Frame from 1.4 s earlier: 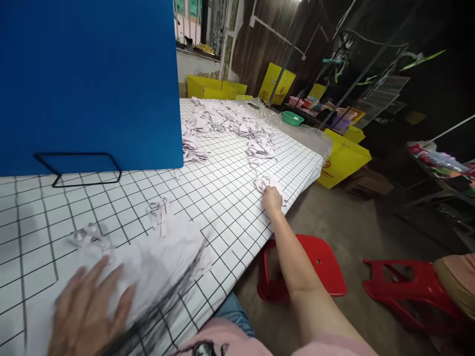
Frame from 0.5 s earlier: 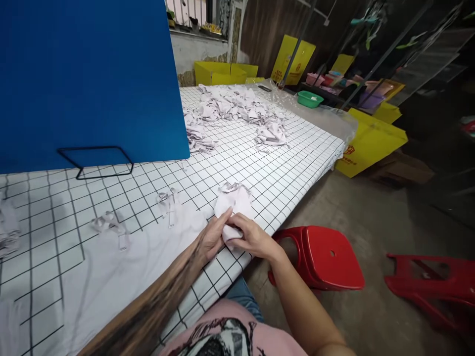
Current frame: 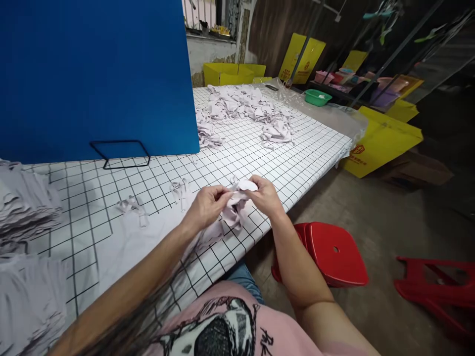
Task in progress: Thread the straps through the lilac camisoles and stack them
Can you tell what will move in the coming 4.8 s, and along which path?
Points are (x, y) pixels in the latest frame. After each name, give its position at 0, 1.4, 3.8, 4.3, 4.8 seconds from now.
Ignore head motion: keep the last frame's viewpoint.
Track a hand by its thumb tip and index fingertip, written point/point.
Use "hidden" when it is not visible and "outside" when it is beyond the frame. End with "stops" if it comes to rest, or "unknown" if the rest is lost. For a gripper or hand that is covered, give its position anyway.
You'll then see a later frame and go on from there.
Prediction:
lilac camisole: (236, 205) (201, 150) (185, 230) (187, 230) (182, 234)
right hand: (244, 188)/(248, 191) (267, 124)/(269, 127) (233, 217)/(233, 213) (233, 220)/(237, 224) (233, 215)/(238, 220)

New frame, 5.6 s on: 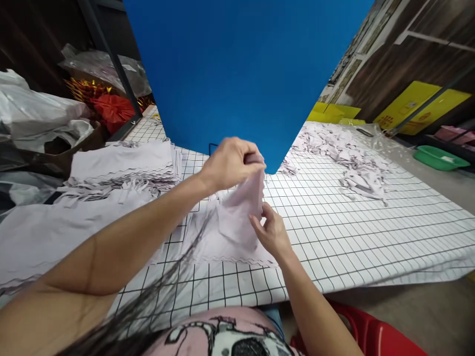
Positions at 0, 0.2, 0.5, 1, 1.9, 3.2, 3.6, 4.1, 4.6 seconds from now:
lilac camisole: (243, 208) (238, 177) (227, 140) (239, 88) (232, 232) (237, 229) (234, 230) stops
left hand: (261, 166)/(259, 171) (249, 127)/(243, 130) (185, 52)/(197, 63) (183, 39)/(180, 41) (187, 251)/(193, 249) (261, 224)/(265, 215) stops
right hand: (251, 215)/(255, 216) (255, 206)/(257, 212) (288, 181)/(287, 185) (310, 94)/(308, 97) (280, 257)/(270, 252) (259, 198)/(260, 200) (259, 187)/(262, 193) (254, 193)/(257, 194) (255, 182)/(255, 184)

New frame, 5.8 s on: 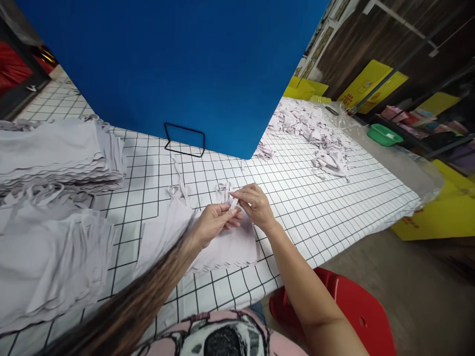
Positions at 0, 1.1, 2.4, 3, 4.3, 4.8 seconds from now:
lilac camisole: (212, 242) (212, 246) (211, 249) (212, 250) (201, 238) (204, 245)
left hand: (242, 209)/(241, 215) (229, 223)/(231, 232) (226, 226)/(224, 229) (226, 226)/(224, 229) (239, 237)/(238, 215) (196, 226)/(197, 208)
right hand: (240, 196)/(229, 195) (234, 223)/(233, 221) (228, 222)/(227, 222) (227, 223)/(227, 224) (232, 184)/(233, 185) (182, 173)/(191, 183)

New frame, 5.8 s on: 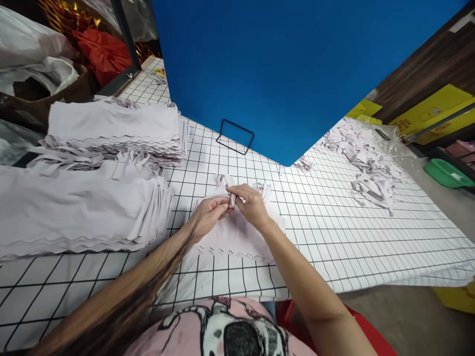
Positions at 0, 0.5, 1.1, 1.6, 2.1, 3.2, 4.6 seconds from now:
lilac camisole: (236, 232) (237, 236) (236, 233) (237, 234) (236, 235) (243, 230) (265, 258)
small stack of lilac camisoles: (234, 239) (234, 239) (234, 239) (234, 239) (234, 239) (234, 239) (262, 273)
left hand: (229, 204)/(235, 204) (233, 211)/(230, 212) (227, 213)/(226, 207) (228, 212)/(225, 215) (228, 211)/(224, 216) (229, 215)/(225, 212) (212, 241)/(207, 221)
right hand: (237, 194)/(226, 191) (240, 202)/(224, 196) (233, 203)/(233, 205) (231, 206)/(232, 208) (229, 208)/(230, 210) (231, 174)/(234, 173) (290, 242)/(292, 239)

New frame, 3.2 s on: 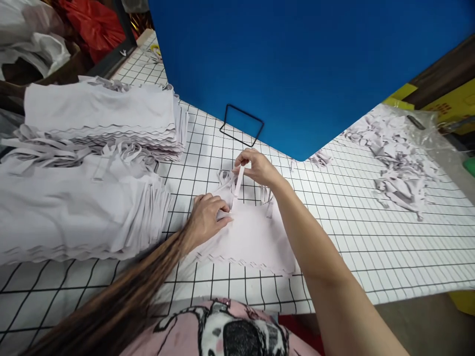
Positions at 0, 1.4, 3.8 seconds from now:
lilac camisole: (246, 235) (270, 277) hidden
small stack of lilac camisoles: (241, 247) (268, 289) hidden
left hand: (231, 217)/(226, 214) (208, 256)/(203, 229) (256, 245)/(265, 231)
right hand: (234, 171)/(238, 169) (303, 260)/(305, 255) (324, 232)/(332, 223)

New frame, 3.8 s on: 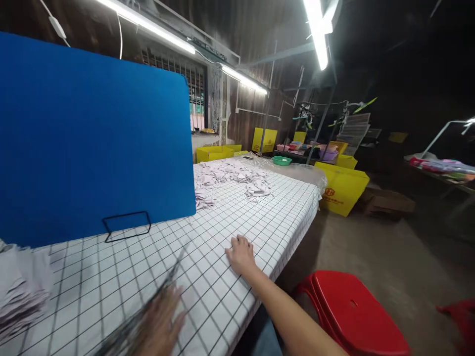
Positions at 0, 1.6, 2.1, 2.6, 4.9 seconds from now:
crumpled lilac camisole: (258, 188) (258, 188) (258, 188) (244, 199) (245, 209)
heap of loose lilac camisoles: (226, 173) (226, 173) (226, 173) (226, 173) (239, 180)
small lilac fabric scrap: hidden hidden (270, 202) (287, 189) hidden

